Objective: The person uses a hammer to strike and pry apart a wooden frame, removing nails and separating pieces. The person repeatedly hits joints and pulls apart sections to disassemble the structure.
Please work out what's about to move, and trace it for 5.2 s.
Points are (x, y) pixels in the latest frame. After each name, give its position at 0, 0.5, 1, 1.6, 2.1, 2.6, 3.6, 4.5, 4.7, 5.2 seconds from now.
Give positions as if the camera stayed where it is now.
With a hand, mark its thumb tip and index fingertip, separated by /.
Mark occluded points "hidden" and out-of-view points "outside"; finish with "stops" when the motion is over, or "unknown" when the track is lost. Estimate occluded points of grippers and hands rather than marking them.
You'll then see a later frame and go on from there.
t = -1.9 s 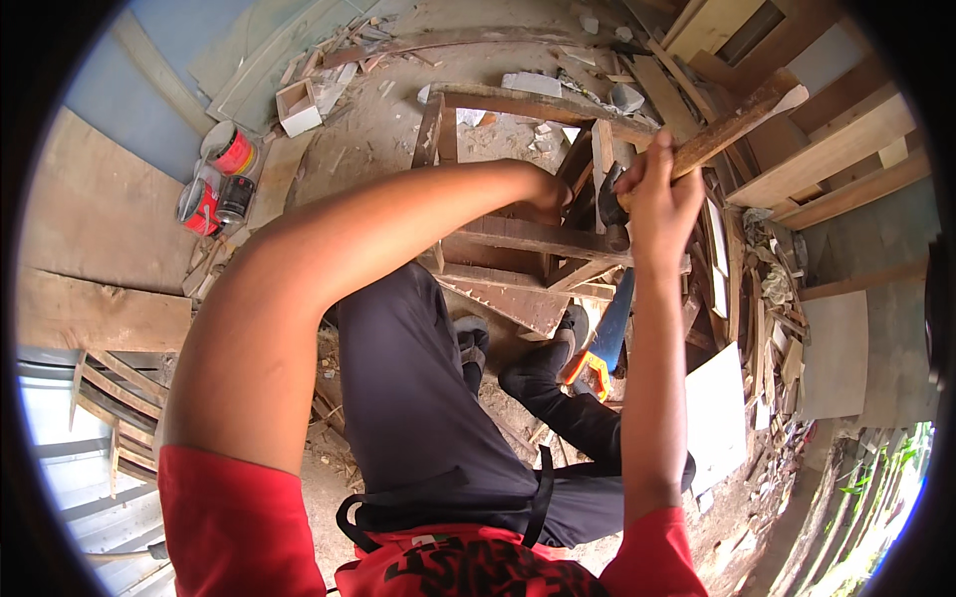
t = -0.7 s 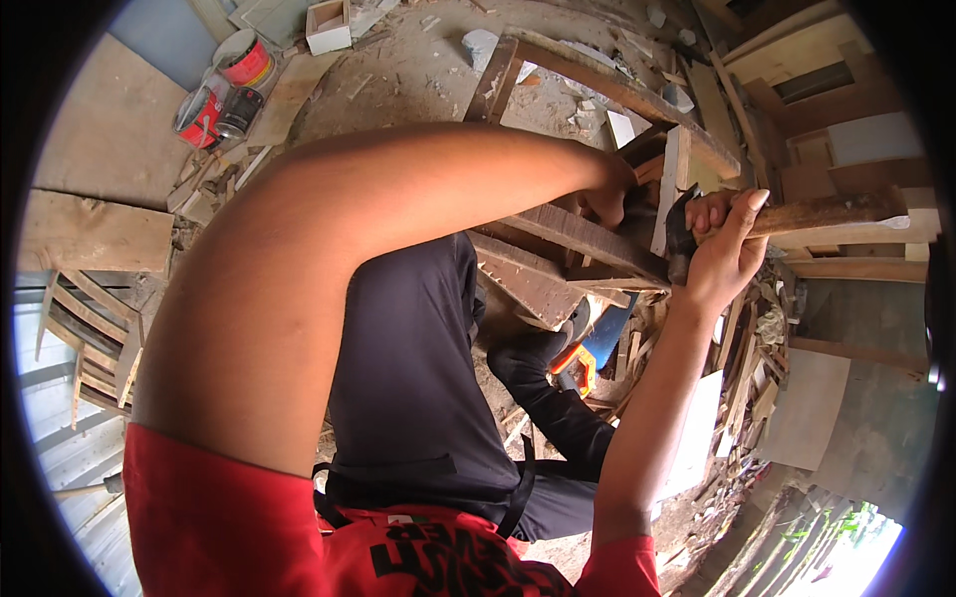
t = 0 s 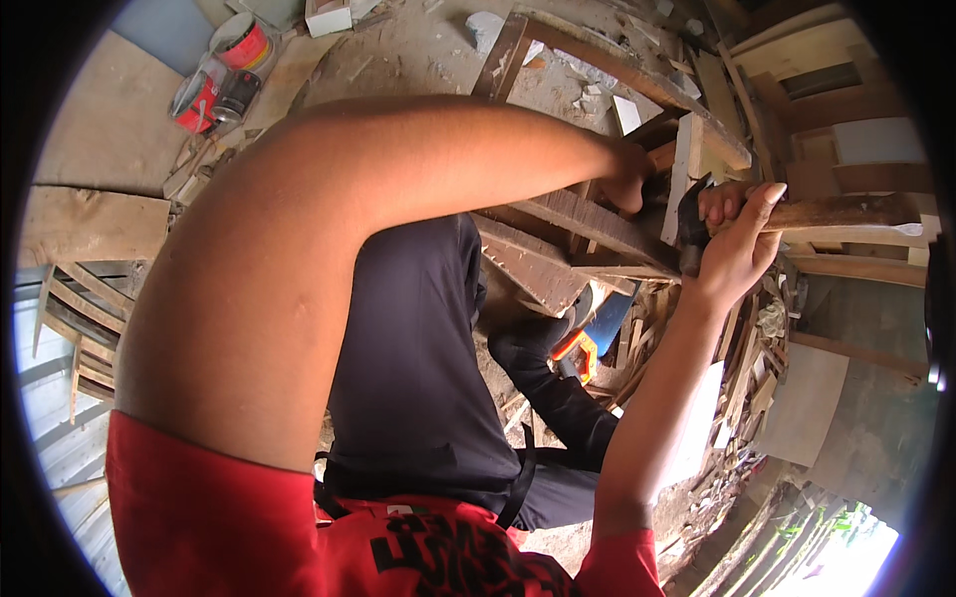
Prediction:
claw hammer with wooden handle: (780, 216) (780, 213) (782, 214) (773, 182) (774, 201) (770, 174) (765, 144) (788, 205) (793, 209) (797, 211)
right hand: (778, 187)/(743, 204) (778, 186)/(742, 200) (782, 186)/(742, 202) (789, 135)/(761, 159) (838, 157)/(789, 159) (819, 112)/(778, 124) (800, 87)/(768, 104) (839, 155)/(800, 170) (862, 162)/(819, 169) (842, 181)/(799, 183)

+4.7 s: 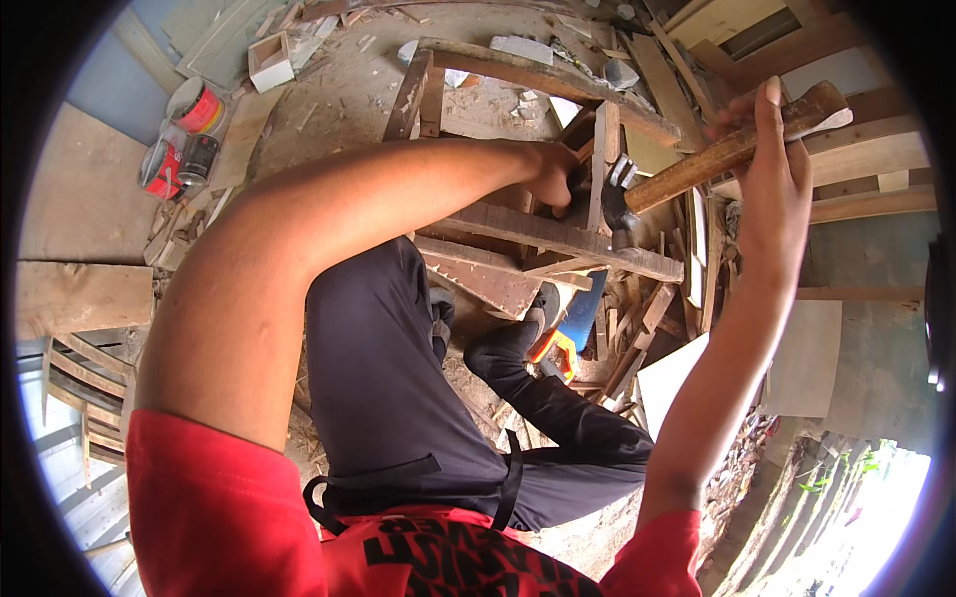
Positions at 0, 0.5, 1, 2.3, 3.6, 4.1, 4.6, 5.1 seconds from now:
claw hammer with wooden handle: (710, 161) (712, 162) (715, 168) (711, 384) (666, 390) (649, 422) (656, 405) (631, 422)
short dark wooden slat: (569, 146) (571, 146) (573, 146) (526, 116) (567, 398) (573, 449) (556, 413) (528, 418)
left hand: (561, 215)/(562, 195) (563, 213)/(565, 197) (564, 215)/(561, 197) (529, 150)/(542, 126) (566, 431)/(566, 409) (550, 469)/(554, 451) (532, 418)/(550, 406) (506, 415)/(523, 414)
right hand: (770, 88)/(731, 114) (753, 115)/(709, 134) (742, 125)/(699, 165) (768, 377)/(725, 396) (691, 354)/(669, 392) (686, 385)/(651, 399) (687, 397)/(650, 397) (669, 414)/(637, 411)

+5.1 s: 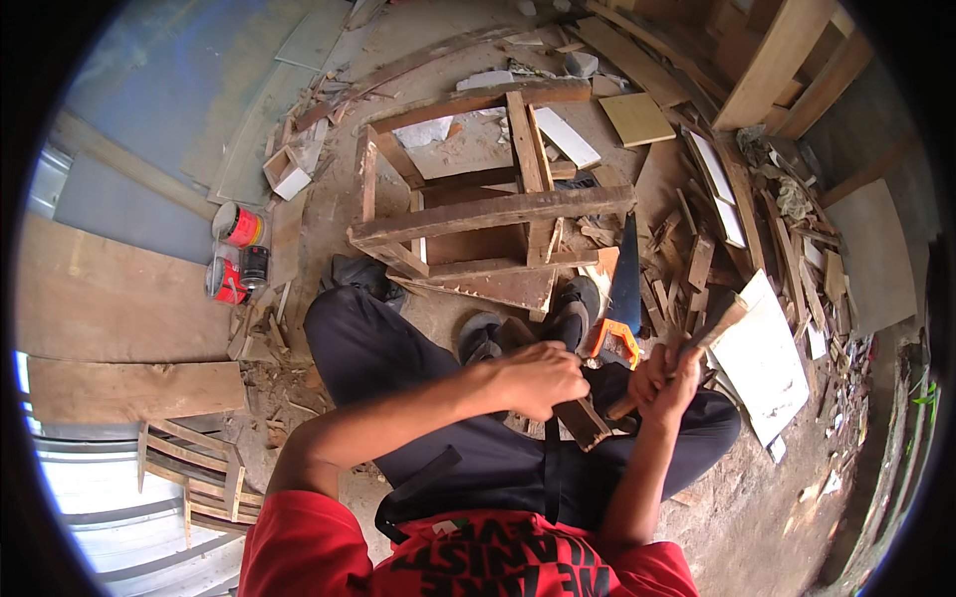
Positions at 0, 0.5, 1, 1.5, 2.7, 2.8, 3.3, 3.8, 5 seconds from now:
claw hammer with wooden handle: (665, 370) (629, 342) (626, 345) (625, 339) (621, 342) (616, 342) (614, 343) (601, 333) (593, 339)
short dark wooden slat: (565, 397) (529, 340) (490, 261) (486, 257) (496, 269) (497, 271) (497, 263) (493, 271) (485, 265)
left hand: (543, 400)/(559, 394) (535, 348)/(537, 333) (479, 265)/(495, 247) (491, 272)/(496, 247) (505, 247)/(503, 232) (506, 251)/(504, 232) (494, 238)/(487, 218) (494, 234)/(488, 212) (514, 109)/(511, 108)
right hand: (702, 348)/(669, 357) (648, 318)/(627, 334) (640, 325)/(624, 340) (634, 322)/(619, 334) (625, 324)/(612, 334) (618, 325)/(607, 336) (618, 326)/(609, 339) (586, 314)/(587, 322) (582, 332)/(579, 333)

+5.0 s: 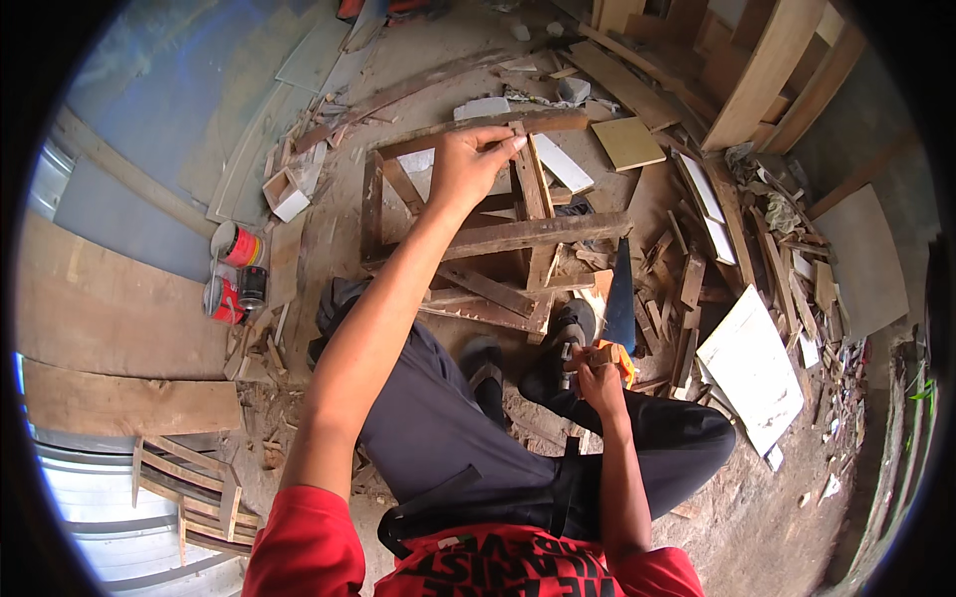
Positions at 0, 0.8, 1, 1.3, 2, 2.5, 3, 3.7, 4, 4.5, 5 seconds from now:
claw hammer with wooden handle: (592, 360) (594, 370) (597, 383) (600, 402) (644, 227) (592, 162) (586, 156) (583, 158) (588, 148) (595, 153) (583, 163)
left hand: (520, 139)/(516, 138) (526, 150)/(521, 146) (527, 150)/(521, 144) (533, 149)/(524, 142) (537, 152)/(526, 142) (535, 152)/(526, 150) stops
right hand: (581, 354)/(577, 354) (599, 359)/(585, 361) (598, 362)/(585, 370) (600, 386)/(594, 385) (647, 249)/(651, 209) (605, 192)/(605, 150) (603, 186)/(600, 142) (606, 188)/(599, 142) (606, 190)/(600, 143) (613, 197)/(612, 144) (607, 190)/(603, 135)

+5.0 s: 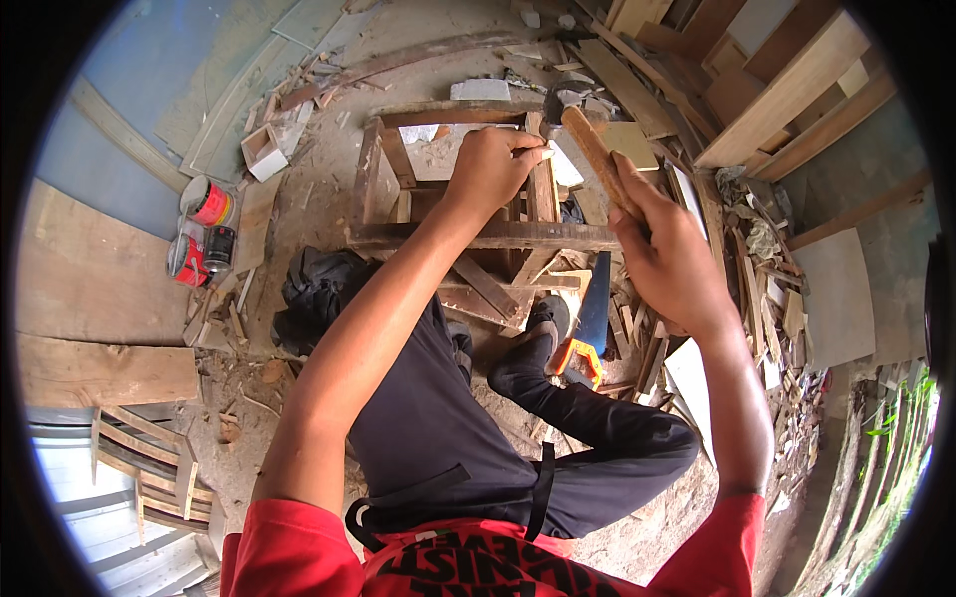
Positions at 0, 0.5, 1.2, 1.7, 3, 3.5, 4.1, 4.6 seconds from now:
claw hammer with wooden handle: (608, 172) (632, 141) (610, 170) (607, 165) (617, 153) (605, 192) (621, 181) (616, 168)
left hand: (549, 153)/(539, 145) (541, 155)/(539, 145) (543, 156)/(539, 147) (545, 158)/(538, 148) (545, 154)/(541, 148) (542, 153)/(539, 148) (563, 212)/(549, 158) (543, 162)/(543, 153)
right hand: (628, 204)/(633, 147) (637, 198)/(641, 143) (627, 209)/(630, 162) (629, 203)/(628, 148) (631, 205)/(632, 150) (629, 229)/(625, 170) (627, 224)/(631, 199) (628, 214)/(629, 189)

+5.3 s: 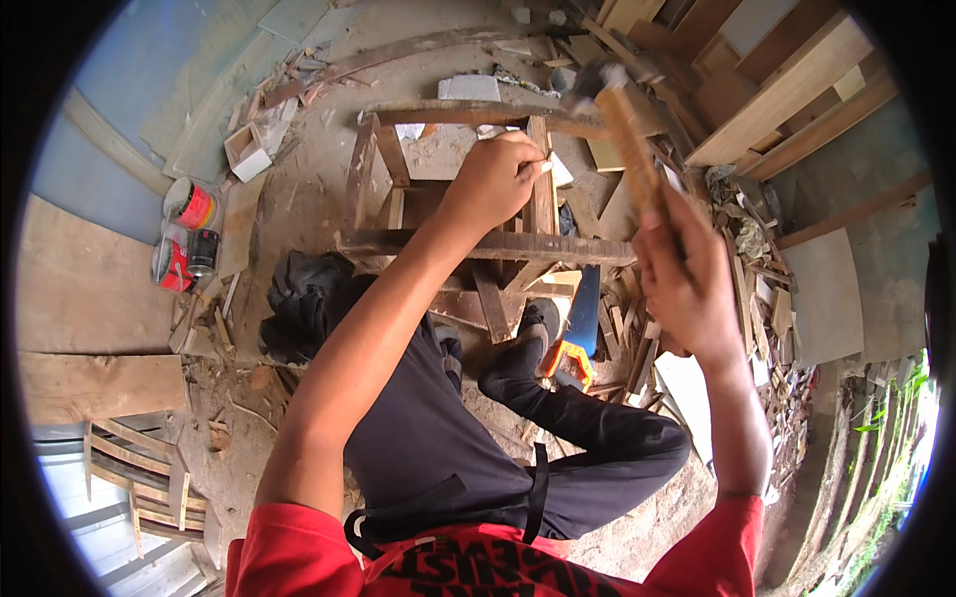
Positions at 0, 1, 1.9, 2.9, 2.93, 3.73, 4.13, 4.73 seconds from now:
claw hammer with wooden handle: (639, 172) (640, 190) (630, 235) (632, 198) (626, 206) (654, 171) (618, 206) (607, 211)
left hand: (542, 165)/(540, 159) (546, 167)/(539, 158) (557, 146)/(549, 163) (549, 145)/(546, 166) (550, 147)/(545, 169) (562, 175)/(541, 188) (564, 177)/(535, 183) (558, 177)/(502, 126)
right hand: (645, 219)/(643, 192) (637, 241)/(639, 222) (629, 282)/(624, 263) (637, 242)/(624, 243) (634, 247)/(621, 248) (648, 228)/(631, 216) (629, 244)/(620, 253) (637, 237)/(628, 256)

